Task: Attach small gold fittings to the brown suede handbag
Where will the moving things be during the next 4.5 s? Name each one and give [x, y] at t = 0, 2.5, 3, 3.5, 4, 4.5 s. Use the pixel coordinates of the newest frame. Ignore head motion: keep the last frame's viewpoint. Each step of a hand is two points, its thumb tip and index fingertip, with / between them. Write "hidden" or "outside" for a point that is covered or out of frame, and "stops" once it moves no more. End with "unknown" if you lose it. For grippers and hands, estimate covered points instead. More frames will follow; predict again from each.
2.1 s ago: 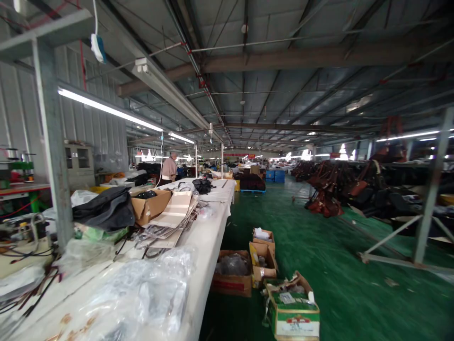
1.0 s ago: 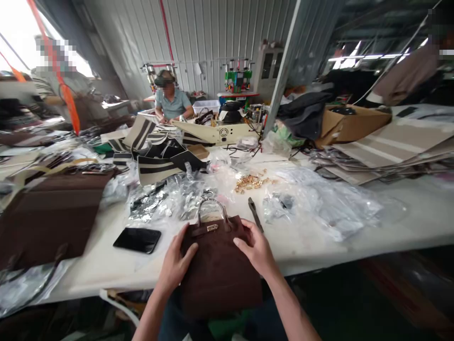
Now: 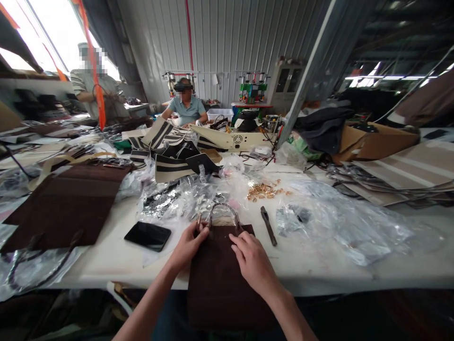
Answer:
brown suede handbag: [223, 275] hidden hidden [224, 249] [226, 275] [225, 274]
small gold clasp fitting: hidden [254, 186] [243, 213] [231, 241] [236, 238] [238, 232]
right hand: [237, 245]/[228, 236] [252, 187]/[246, 180] unknown

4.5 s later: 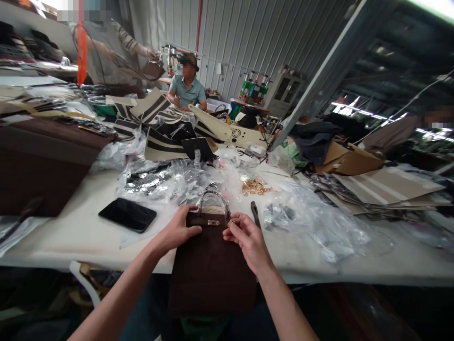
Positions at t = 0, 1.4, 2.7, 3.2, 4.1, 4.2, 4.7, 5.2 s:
small gold clasp fitting: [233, 222] [229, 251] [235, 262] [237, 269] [240, 266] [239, 266] [237, 267] [235, 260]
left hand: [199, 228]/[198, 211] [229, 257]/[233, 257] [235, 268]/[237, 266] [243, 277]/[241, 273] [237, 269]/[241, 267] [236, 268]/[241, 268] [235, 267]/[237, 271] [233, 261]/[234, 260]
right hand: [231, 226]/[232, 222] [244, 256]/[226, 252] [243, 266]/[239, 263] [245, 272]/[243, 275] [246, 269]/[242, 264] [246, 271]/[243, 265] [241, 269]/[237, 268] [235, 266]/[235, 259]

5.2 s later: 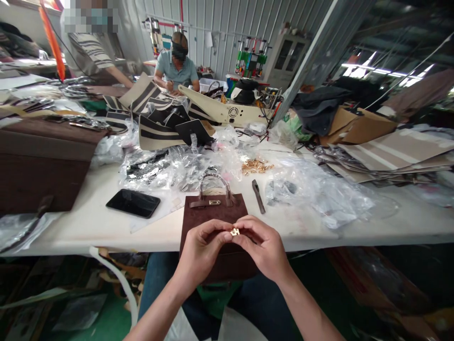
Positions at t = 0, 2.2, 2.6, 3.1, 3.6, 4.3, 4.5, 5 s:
small gold clasp fitting: [235, 231] [199, 236] [222, 222] [225, 222] [229, 221] [222, 202] [217, 205] [217, 205]
left hand: [233, 232]/[234, 232] [194, 242]/[202, 238] [194, 208]/[195, 193] [207, 201]/[200, 202] [200, 199]/[202, 203] [205, 204]/[203, 198] [205, 205]/[204, 198] [203, 209]/[204, 197]
right hand: [234, 237]/[234, 231] [218, 226]/[229, 218] [221, 224]/[227, 219] [224, 224]/[226, 221] [227, 224]/[226, 219] [223, 206]/[224, 202] [220, 206]/[218, 206] [223, 207]/[220, 209]

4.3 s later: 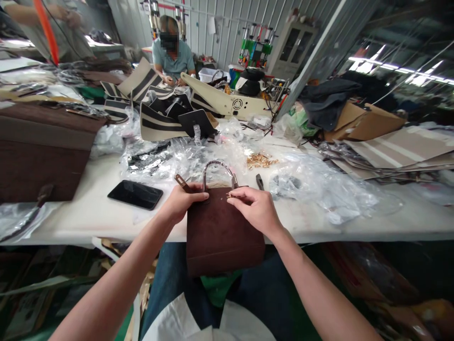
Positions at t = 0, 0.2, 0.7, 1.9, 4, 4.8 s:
brown suede handbag: [222, 230] [221, 231] [220, 231] [221, 231] [227, 212] [233, 220]
small gold clasp fitting: [228, 195] [225, 198] [225, 198] [224, 198] [230, 181] [230, 181]
left hand: [211, 197]/[208, 191] [210, 199]/[209, 191] [208, 202]/[209, 190] [209, 202]/[210, 193] [215, 187]/[205, 179] [210, 183]/[203, 173]
right hand: [230, 199]/[230, 195] [226, 199]/[224, 199] [228, 201]/[226, 203] [224, 202]/[225, 210] [248, 195]/[256, 190] [263, 199]/[263, 193]

